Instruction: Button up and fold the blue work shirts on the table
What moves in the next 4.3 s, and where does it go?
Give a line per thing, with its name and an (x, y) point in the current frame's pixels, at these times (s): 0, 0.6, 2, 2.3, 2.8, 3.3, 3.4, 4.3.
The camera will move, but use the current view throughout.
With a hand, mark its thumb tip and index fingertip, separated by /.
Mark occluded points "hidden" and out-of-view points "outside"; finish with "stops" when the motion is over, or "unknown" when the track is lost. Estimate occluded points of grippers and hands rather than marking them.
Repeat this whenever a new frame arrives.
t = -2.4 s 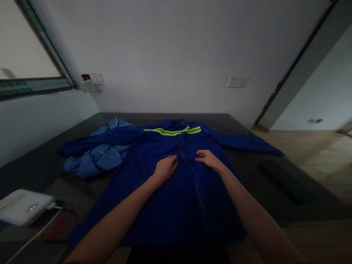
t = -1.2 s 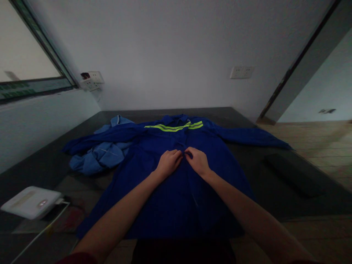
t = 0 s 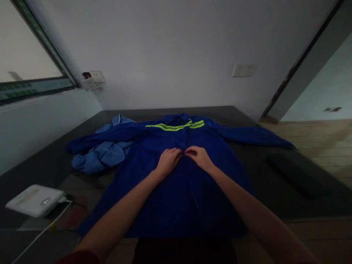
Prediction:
left hand: (182, 156)/(181, 156) (180, 157)/(183, 158) (182, 154)/(182, 157) (182, 157)/(181, 158) (182, 154)/(181, 155) (182, 154)/(182, 154) (182, 155)/(183, 155) (175, 158)/(177, 151)
right hand: (186, 154)/(184, 154) (185, 156)/(186, 157) (183, 153)/(187, 154) (183, 152)/(187, 155) (185, 152)/(186, 154) (184, 153)/(186, 154) (184, 152)/(186, 154) (189, 160)/(189, 152)

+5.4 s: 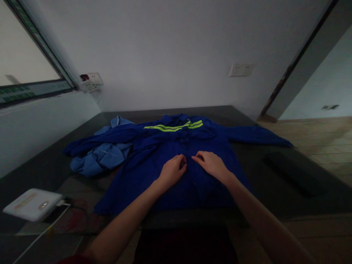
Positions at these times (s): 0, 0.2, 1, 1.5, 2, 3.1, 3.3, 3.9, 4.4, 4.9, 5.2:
right hand: (193, 156)/(196, 160) (190, 165)/(195, 165) (193, 160)/(190, 157) (192, 165)/(189, 161) (191, 163)/(188, 161) (193, 156)/(187, 162) (191, 163)/(189, 161) (190, 163)/(189, 166) stops

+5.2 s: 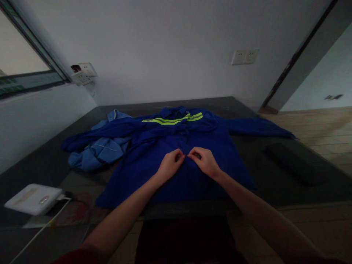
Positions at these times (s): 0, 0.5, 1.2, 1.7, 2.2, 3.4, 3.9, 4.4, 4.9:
left hand: (185, 156)/(184, 160) (185, 158)/(187, 154) (185, 158)/(185, 161) (186, 158)/(184, 161) (185, 158)/(183, 160) (193, 186)/(189, 187) (192, 164)/(189, 169) (191, 164)/(190, 167) (188, 160)/(186, 166)
right hand: (188, 155)/(189, 158) (188, 155)/(189, 157) (185, 162)/(193, 165) (188, 160)/(194, 162) (193, 156)/(197, 162) (195, 157)/(196, 154) (197, 153)/(195, 151) (191, 158)/(190, 156) (191, 161)/(190, 159)

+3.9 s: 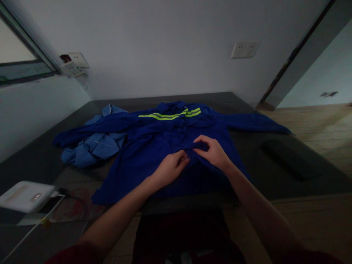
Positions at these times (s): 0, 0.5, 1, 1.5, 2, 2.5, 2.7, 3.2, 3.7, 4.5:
left hand: (189, 160)/(187, 164) (188, 160)/(187, 163) (185, 156)/(183, 161) (186, 155)/(185, 160) (184, 157)/(183, 160) (183, 156)/(183, 160) (182, 154)/(182, 158) (185, 155)/(184, 158) stops
right hand: (194, 149)/(193, 146) (189, 153)/(187, 151) (189, 156)/(188, 154) (189, 155)/(188, 155) (189, 152)/(187, 156) (189, 153)/(184, 153) (190, 153)/(184, 153) (189, 152)/(189, 153) (188, 155)/(190, 156) (188, 153)/(189, 154)

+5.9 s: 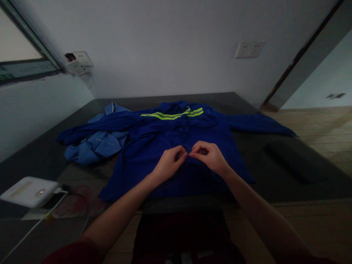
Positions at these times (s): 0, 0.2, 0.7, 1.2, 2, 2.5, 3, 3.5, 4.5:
left hand: (188, 154)/(187, 159) (187, 153)/(187, 157) (192, 156)/(186, 162) (189, 156)/(184, 163) (186, 151)/(185, 162) (189, 156)/(187, 159) (187, 156)/(186, 159) (170, 155)/(171, 158) (111, 195)/(121, 186)
right hand: (188, 154)/(193, 156) (191, 149)/(195, 152) (189, 151)/(193, 153) (188, 152)/(193, 155) (189, 152)/(190, 152) (191, 150)/(192, 150) (190, 150)/(191, 151) (202, 149)/(201, 149) (242, 174)/(237, 170)

